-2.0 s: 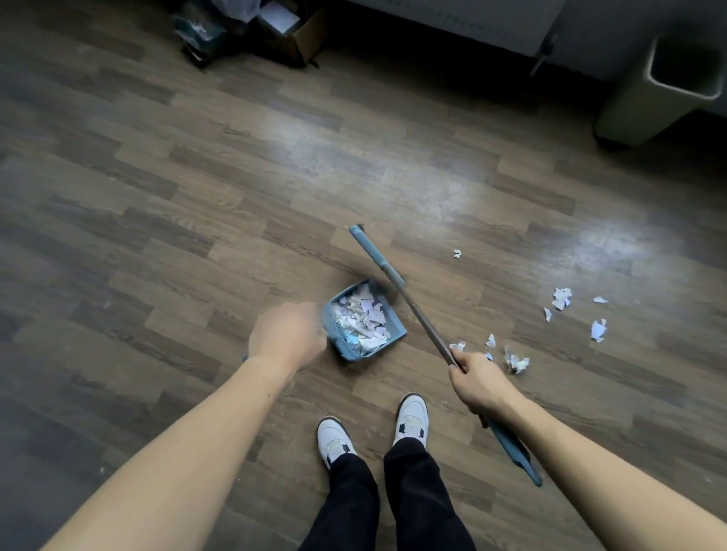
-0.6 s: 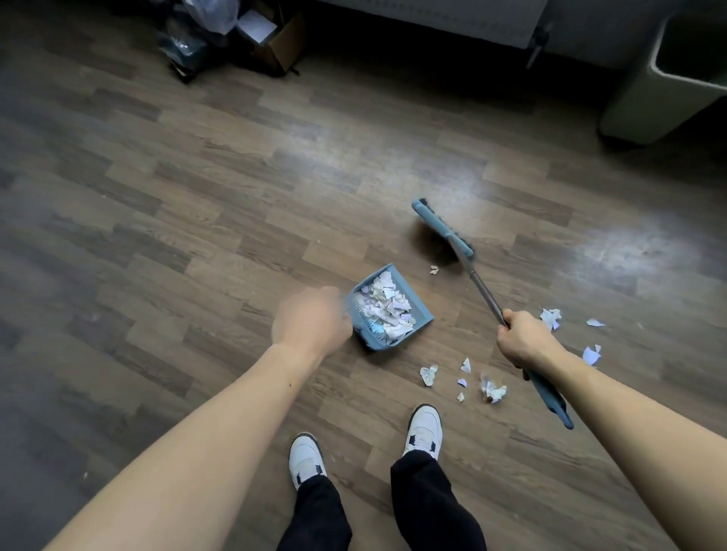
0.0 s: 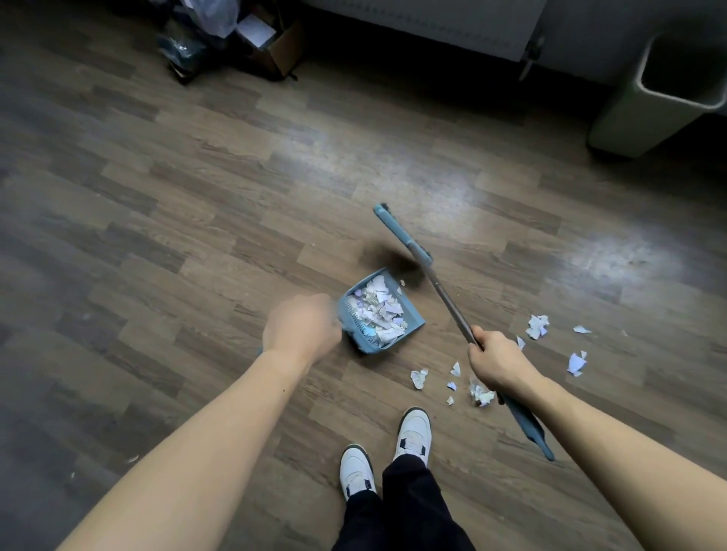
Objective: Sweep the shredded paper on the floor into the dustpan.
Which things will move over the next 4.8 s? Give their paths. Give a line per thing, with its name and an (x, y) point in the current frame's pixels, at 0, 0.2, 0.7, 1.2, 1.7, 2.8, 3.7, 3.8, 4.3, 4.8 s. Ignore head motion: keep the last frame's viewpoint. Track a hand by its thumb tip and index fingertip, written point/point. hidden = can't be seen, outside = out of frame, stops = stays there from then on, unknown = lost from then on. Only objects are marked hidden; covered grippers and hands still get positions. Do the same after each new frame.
blue broom with metal handle: (443, 295) (419, 313) (409, 323) (430, 346) (487, 428) (444, 535) (487, 545) (506, 542) (546, 504) outside
blue long-handled dustpan: (375, 314) (371, 320) (366, 324) (354, 358) (368, 486) outside outside outside outside outside
pile of shredded paper: (377, 311) (372, 318) (368, 323) (358, 357) (372, 483) outside outside outside outside outside
left hand: (332, 313)/(325, 310) (329, 313)/(322, 311) (329, 314)/(320, 312) (308, 363)/(305, 357) (308, 499)/(302, 490) outside outside outside outside outside
right hand: (477, 345)/(469, 349) (455, 360)/(447, 368) (440, 373)/(433, 376) (470, 421)/(460, 425) (530, 497)/(520, 504) outside outside outside outside outside

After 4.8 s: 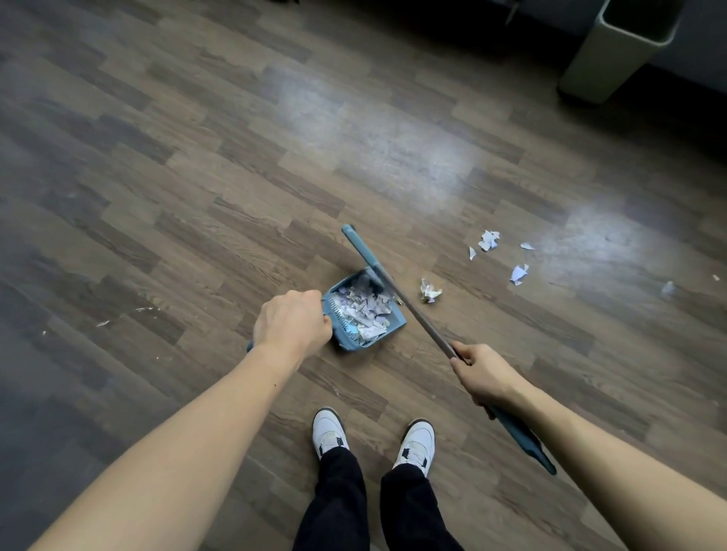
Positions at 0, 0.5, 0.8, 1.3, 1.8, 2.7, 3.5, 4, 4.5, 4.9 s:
blue broom with metal handle: (411, 308) (406, 330) (437, 299) (481, 316) (419, 343) (449, 327) (596, 250) (629, 218) (574, 256) (572, 248)
blue long-handled dustpan: (360, 310) (356, 319) (365, 323) (397, 324) (399, 324) (391, 329) (528, 282) (560, 261) (548, 259) (542, 261)
pile of shredded paper: (363, 312) (361, 319) (370, 323) (397, 323) (398, 333) (391, 331) (532, 283) (561, 262) (549, 259) (543, 260)
left hand: (323, 309)/(314, 305) (328, 308)/(310, 306) (360, 316)/(309, 331) (355, 318)/(346, 314) (357, 314)/(348, 313) (347, 320)/(338, 319) (482, 278)/(469, 277) (524, 258)/(507, 258) (508, 260)/(495, 262) (507, 260)/(492, 263)
right hand: (456, 359)/(449, 361) (449, 383)/(442, 390) (477, 359)/(468, 366) (511, 367)/(504, 374) (462, 395)/(453, 400) (497, 398)/(482, 392) (636, 309)/(619, 316) (665, 260)/(645, 262) (631, 297)/(619, 304) (620, 292)/(610, 298)

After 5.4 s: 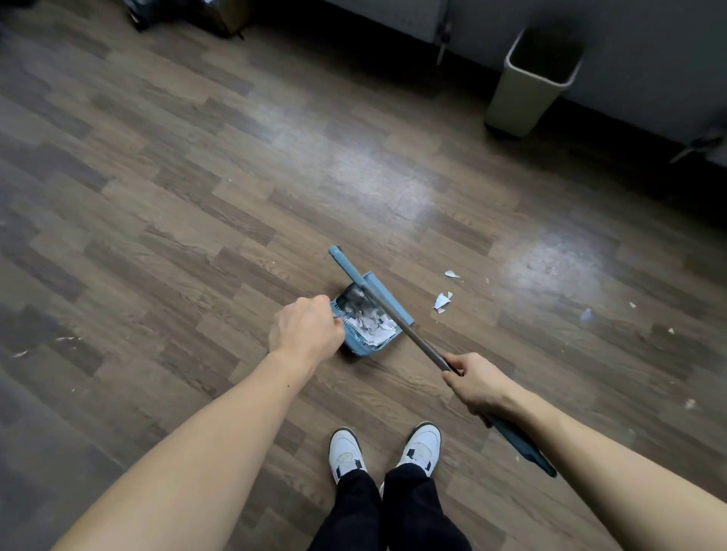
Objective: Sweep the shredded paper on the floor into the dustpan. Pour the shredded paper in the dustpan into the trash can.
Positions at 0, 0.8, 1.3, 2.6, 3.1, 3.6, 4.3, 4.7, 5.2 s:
blue broom with metal handle: (399, 320) (506, 297) (532, 294) (488, 373) (549, 381) (701, 324) outside outside outside
blue long-handled dustpan: (369, 318) (434, 347) (467, 343) (456, 366) (484, 386) (571, 327) outside outside outside
pile of shredded paper: (370, 320) (435, 349) (468, 345) (457, 368) (483, 388) (577, 324) outside outside outside
left hand: (334, 311)/(323, 312) (394, 351)/(383, 353) (426, 350)/(415, 353) (426, 366)/(412, 359) (434, 417)/(443, 406) (499, 365)/(505, 354) (709, 198)/outside (698, 60)/(695, 70) outside
right hand: (452, 373)/(441, 375) (552, 351)/(542, 356) (570, 326)/(565, 331) (544, 426)/(535, 434) (613, 456)/(613, 471) outside outside outside outside

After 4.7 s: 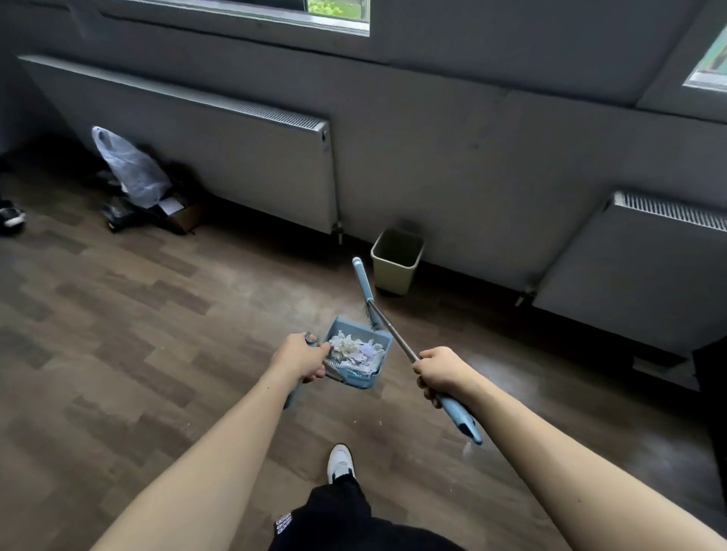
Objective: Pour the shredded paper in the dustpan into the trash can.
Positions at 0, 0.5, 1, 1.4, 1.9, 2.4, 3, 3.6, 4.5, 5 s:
blue broom with metal handle: (390, 326) (395, 247) (415, 190) (418, 168) (428, 163) (434, 185) (437, 194) (442, 193) (439, 197) (437, 200)
blue long-handled dustpan: (353, 353) (356, 263) (375, 200) (383, 166) (380, 161) (389, 163) (396, 167) (404, 168) stops
pile of shredded paper: (356, 352) (364, 282) (369, 227) (374, 196) (377, 188) (389, 189) (395, 198) (405, 201) (402, 197) (397, 214)
left hand: (327, 346)/(320, 354) (333, 237)/(341, 259) (366, 203)/(361, 218) (382, 182)/(380, 193) (360, 193)/(361, 196) (357, 195)/(358, 199) (358, 202)/(357, 205) (355, 205)/(358, 204) (355, 203)/(363, 192) (351, 207)/(361, 196)
right hand: (425, 371)/(415, 373) (417, 278)/(409, 277) (437, 217)/(434, 217) (440, 192)/(435, 193) (445, 187)/(438, 188) (452, 206)/(450, 209) (453, 212)/(453, 215) (455, 213)/(450, 214) (451, 215)/(446, 217) (448, 219)/(443, 221)

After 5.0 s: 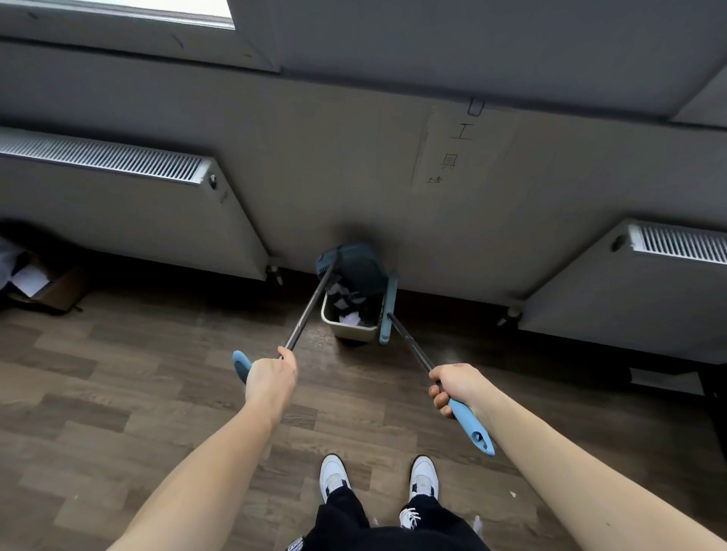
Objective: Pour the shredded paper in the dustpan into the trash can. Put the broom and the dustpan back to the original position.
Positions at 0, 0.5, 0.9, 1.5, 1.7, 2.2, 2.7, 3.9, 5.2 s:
blue broom with metal handle: (409, 340) (411, 337) (412, 339) (409, 339) (411, 341) (423, 334) (395, 372) (327, 543) (494, 435)
blue long-handled dustpan: (350, 269) (353, 262) (355, 264) (352, 265) (352, 271) (353, 264) (296, 330) (308, 513) (464, 417)
left hand: (274, 372)/(287, 338) (271, 373)/(285, 339) (269, 369)/(287, 333) (265, 371)/(281, 336) (276, 375)/(292, 343) (265, 388)/(277, 346) (309, 452)/(307, 455) (338, 541)/outside (491, 424)/(482, 436)
right hand: (434, 377)/(427, 387) (435, 377)/(427, 388) (435, 380)/(428, 389) (434, 378)/(427, 387) (437, 380)/(432, 389) (449, 374)/(441, 381) (431, 404)/(423, 409) outside (488, 472)/(478, 444)

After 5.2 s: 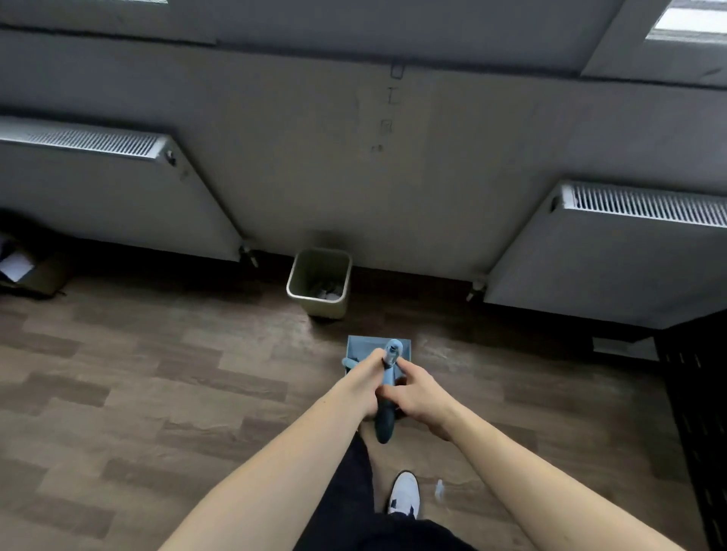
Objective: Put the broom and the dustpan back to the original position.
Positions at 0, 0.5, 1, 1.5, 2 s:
blue broom with metal handle: (389, 361) (386, 286) (389, 238) (392, 232) (387, 243)
blue long-handled dustpan: (376, 354) (372, 282) (376, 238) (386, 231) (386, 239)
left hand: (396, 358)/(396, 373) (399, 280)/(395, 304) (389, 233)/(395, 249) (388, 227)/(395, 241) (383, 226)/(387, 251)
right hand: (378, 392)/(374, 371) (373, 297)/(378, 278) (381, 247)/(382, 237) (383, 240)/(389, 230) (393, 246)/(393, 242)

